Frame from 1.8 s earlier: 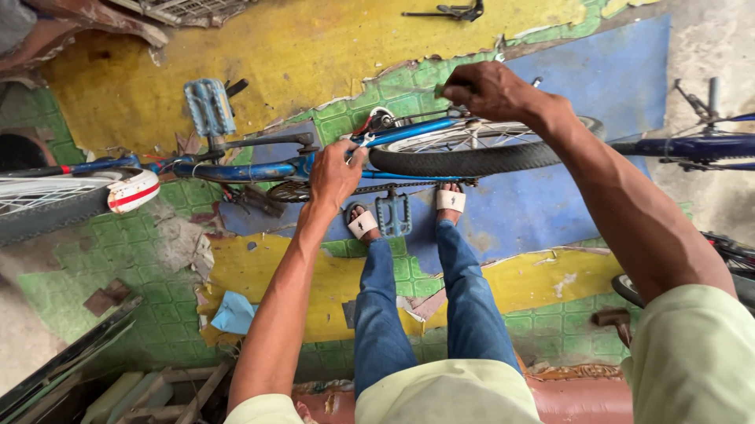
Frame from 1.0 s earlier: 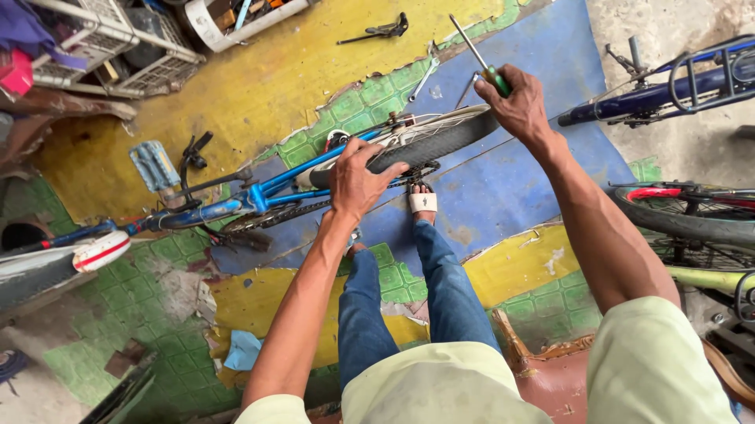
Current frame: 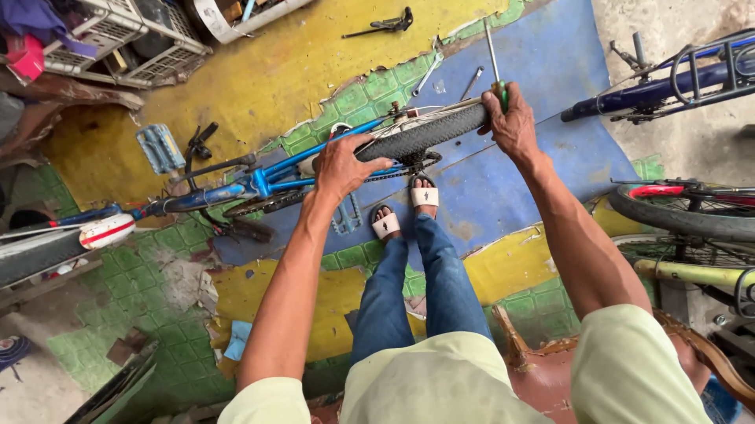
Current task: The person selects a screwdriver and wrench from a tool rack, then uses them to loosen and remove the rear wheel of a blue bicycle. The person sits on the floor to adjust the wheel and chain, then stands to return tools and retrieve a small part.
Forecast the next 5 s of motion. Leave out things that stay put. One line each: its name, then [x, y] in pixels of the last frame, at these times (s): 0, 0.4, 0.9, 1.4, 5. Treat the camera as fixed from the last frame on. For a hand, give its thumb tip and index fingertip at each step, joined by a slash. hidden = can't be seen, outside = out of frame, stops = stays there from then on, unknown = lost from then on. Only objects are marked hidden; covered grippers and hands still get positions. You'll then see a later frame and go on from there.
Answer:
green-handled screwdriver: [497, 75] [497, 76] [496, 75] [483, 68] [519, 43]
bright blue bicycle: [257, 184] [255, 186] [258, 189] [269, 188] [303, 187]
right hand: [483, 89]/[490, 90] [480, 85]/[488, 86] [481, 89]/[488, 91] [483, 86]/[493, 82] [511, 57]/[509, 51]

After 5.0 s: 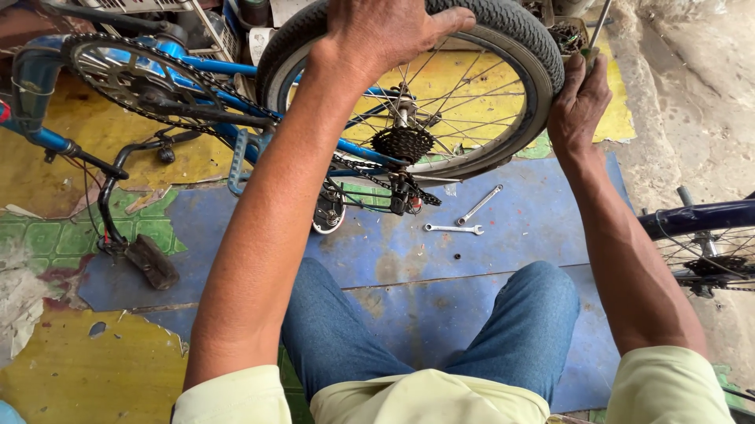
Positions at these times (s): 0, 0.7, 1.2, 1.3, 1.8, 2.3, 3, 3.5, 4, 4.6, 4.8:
green-handled screwdriver: [593, 42] [574, 83] [610, 61] [558, 103] [456, 155] [432, 26] [450, 6] [528, 56] [482, 61] [451, 55] [449, 59]
small silver wrench: hidden hidden hidden hidden [438, 75] [436, 12] outside [558, 41] [510, 48] [498, 31] [494, 32]
right hand: [581, 55]/[574, 64] [566, 93]/[558, 99] [579, 78]/[574, 82] [547, 98]/[540, 101] [465, 126]/[470, 119] [479, 69]/[476, 51] [484, 62]/[479, 63] [506, 84]/[501, 98] [512, 133]/[529, 122] [483, 139]/[491, 131] [482, 134]/[493, 132]

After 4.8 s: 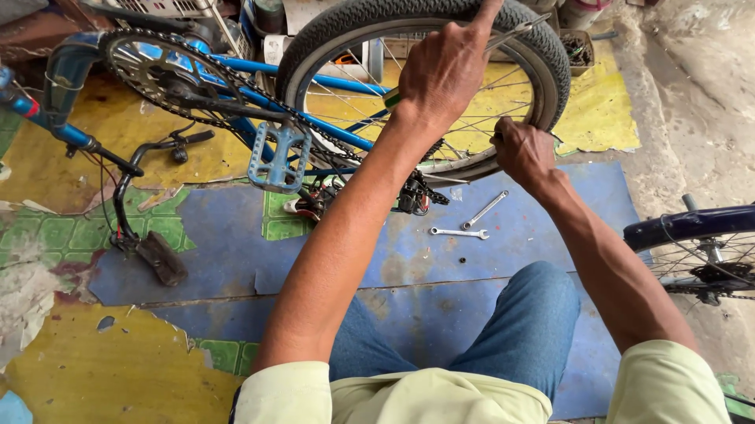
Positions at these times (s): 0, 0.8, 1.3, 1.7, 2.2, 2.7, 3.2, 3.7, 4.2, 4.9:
green-handled screwdriver: [460, 61] [466, 66] [470, 67] [474, 67] [470, 70] [462, 68] [467, 65] stops
small silver wrench: [504, 37] [514, 38] stops
bright blue bicycle: [254, 100] [253, 103] [254, 102] [252, 100] [241, 97] [233, 92] [239, 92] [241, 89] stops

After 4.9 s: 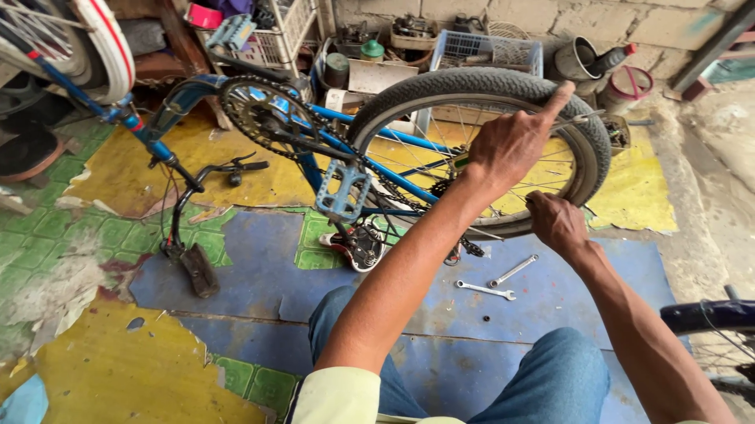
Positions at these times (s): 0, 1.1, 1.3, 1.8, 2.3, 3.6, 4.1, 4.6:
green-handled screwdriver: [519, 139] [523, 142] [516, 146] [504, 143] [493, 145] hidden [525, 139] [538, 136]
left hand: [533, 123]/[564, 78] [538, 122]/[570, 77] [536, 123]/[568, 79] [535, 124]/[569, 77] [553, 117]/[553, 109] [561, 115]/[563, 99] [537, 117]/[573, 72] [543, 127]/[573, 77]
right hand: [526, 200]/[528, 197] [523, 207]/[531, 194] [524, 203]/[529, 197] [520, 202]/[527, 192] [518, 197]/[522, 190] [520, 187]/[526, 193] [528, 200]/[529, 182] [553, 205]/[551, 209]

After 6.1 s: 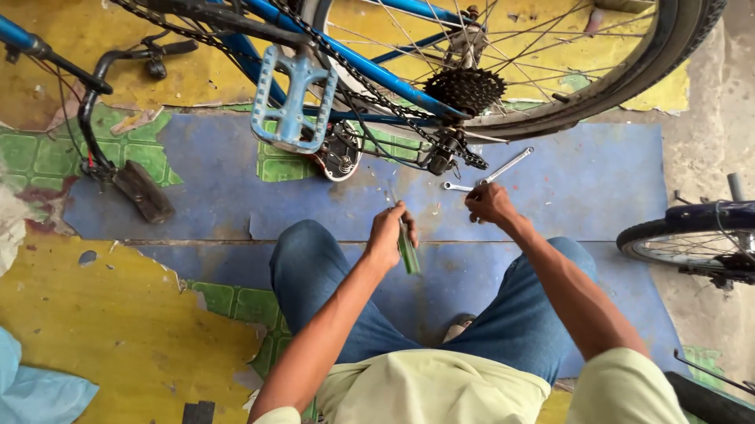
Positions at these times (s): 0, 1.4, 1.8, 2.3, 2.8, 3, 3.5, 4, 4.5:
green-handled screwdriver: [403, 236] [412, 226] [417, 187] stops
small silver wrench: [395, 206] [390, 211] [378, 215] stops
left hand: [402, 203]/[407, 217] [406, 211]/[407, 212] [408, 199]/[408, 209] [380, 165]/[381, 188] [260, 148]/[281, 171] [164, 165]/[197, 186] outside outside outside
right hand: [460, 199]/[462, 201] [483, 205]/[484, 207] [471, 199]/[474, 201] [422, 238]/[424, 237] [272, 229]/[274, 218] [175, 225]/[194, 213] outside unknown

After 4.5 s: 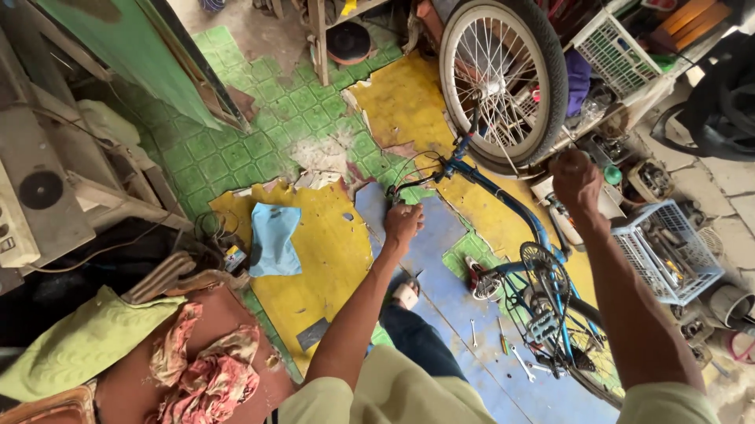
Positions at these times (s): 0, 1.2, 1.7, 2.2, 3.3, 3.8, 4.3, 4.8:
left hand: [425, 198]/[425, 205] [439, 110]/[436, 121] [471, 112]/[480, 106] unknown
right hand: [554, 153]/[560, 148] [557, 102]/[567, 89] [563, 129]/[570, 122] [557, 126]/[579, 121] [548, 101]/[573, 81] [516, 44]/[539, 28] outside outside

